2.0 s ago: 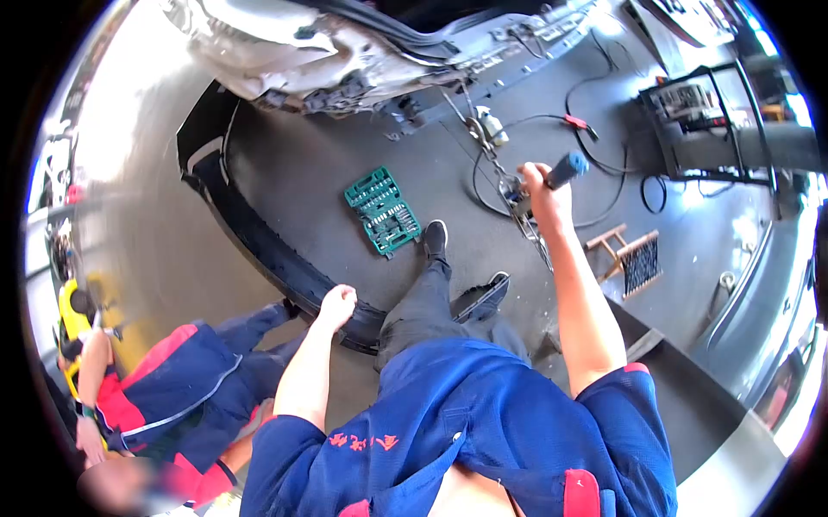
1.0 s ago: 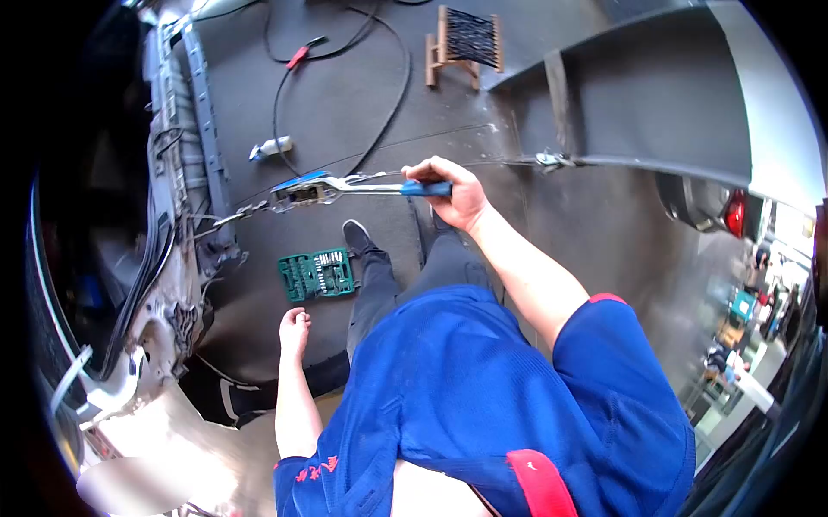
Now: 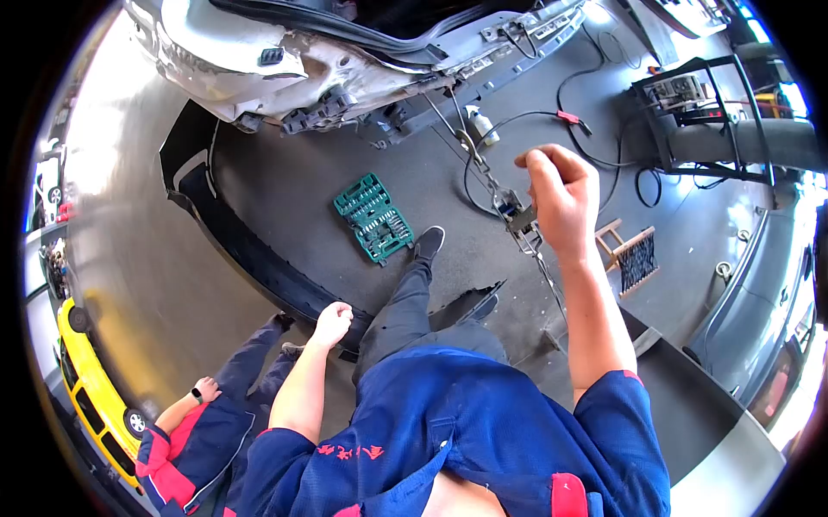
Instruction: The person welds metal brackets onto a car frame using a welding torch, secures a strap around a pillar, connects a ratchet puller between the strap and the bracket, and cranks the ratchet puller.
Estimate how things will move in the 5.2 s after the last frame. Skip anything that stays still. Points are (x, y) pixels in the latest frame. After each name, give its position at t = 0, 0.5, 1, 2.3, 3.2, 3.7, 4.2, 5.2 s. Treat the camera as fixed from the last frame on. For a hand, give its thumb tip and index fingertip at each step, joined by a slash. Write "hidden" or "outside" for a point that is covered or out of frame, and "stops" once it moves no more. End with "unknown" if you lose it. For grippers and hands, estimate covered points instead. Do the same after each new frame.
ratchet cable puller with blue handle: (517, 220) (523, 231) (516, 222) (524, 214) (536, 238) (538, 232) (543, 224) (516, 218)
left hand: (347, 310)/(349, 309) outside outside (250, 11)/(257, 11) (247, 13)/(254, 17) (250, 16)/(258, 14) (245, 19)/(252, 16) (249, 10)/(256, 17)
right hand: (533, 157)/(520, 165) (598, 177)/(583, 172) (597, 336)/(593, 332) (570, 119)/(552, 128) (620, 281)/(612, 280) (631, 306)/(626, 300) (600, 228)/(589, 217) (450, 92)/(453, 98)

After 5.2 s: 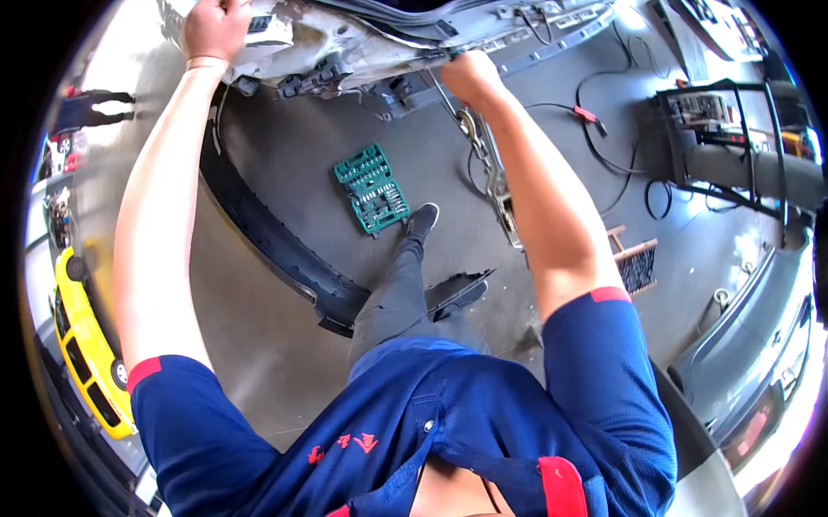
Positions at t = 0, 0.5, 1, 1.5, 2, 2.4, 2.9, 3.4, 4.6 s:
ratchet cable puller with blue handle: (502, 207) (527, 242) (519, 233) (504, 208) (515, 247) (531, 235) (523, 210) (483, 162) (512, 236)
left hand: outside outside outside outside outside outside outside (238, 4)/(249, 1) (507, 228)/(500, 232)
right hand: (447, 68)/(452, 75) (599, 328)/(600, 319) (568, 288)/(558, 277) (470, 107)/(463, 109) (532, 234)/(523, 220) (608, 313)/(610, 303) (560, 239)/(545, 228) (520, 151)/(507, 146) (513, 290)/(538, 272)

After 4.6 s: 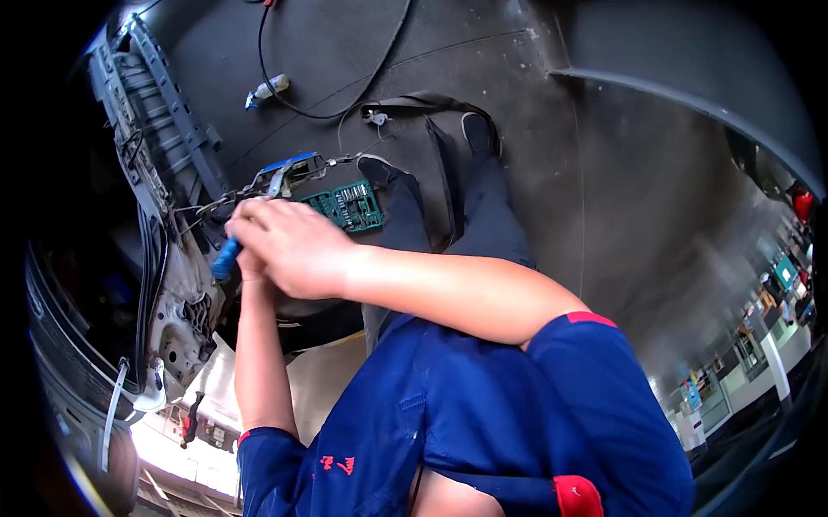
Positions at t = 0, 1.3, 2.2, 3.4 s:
ratchet cable puller with blue handle: (285, 178) (269, 173) (269, 157) (255, 167)
gray webbing strap: (430, 101) (424, 104) (516, 64) (480, 41)
left hand: (256, 208)/(264, 213) (310, 160)/(307, 171) (328, 165)/(326, 158) (340, 179)/(336, 168)
right hand: (272, 260)/(250, 228) (489, 123)/(489, 125) (545, 50)/(548, 40) (541, 232)/(538, 231)

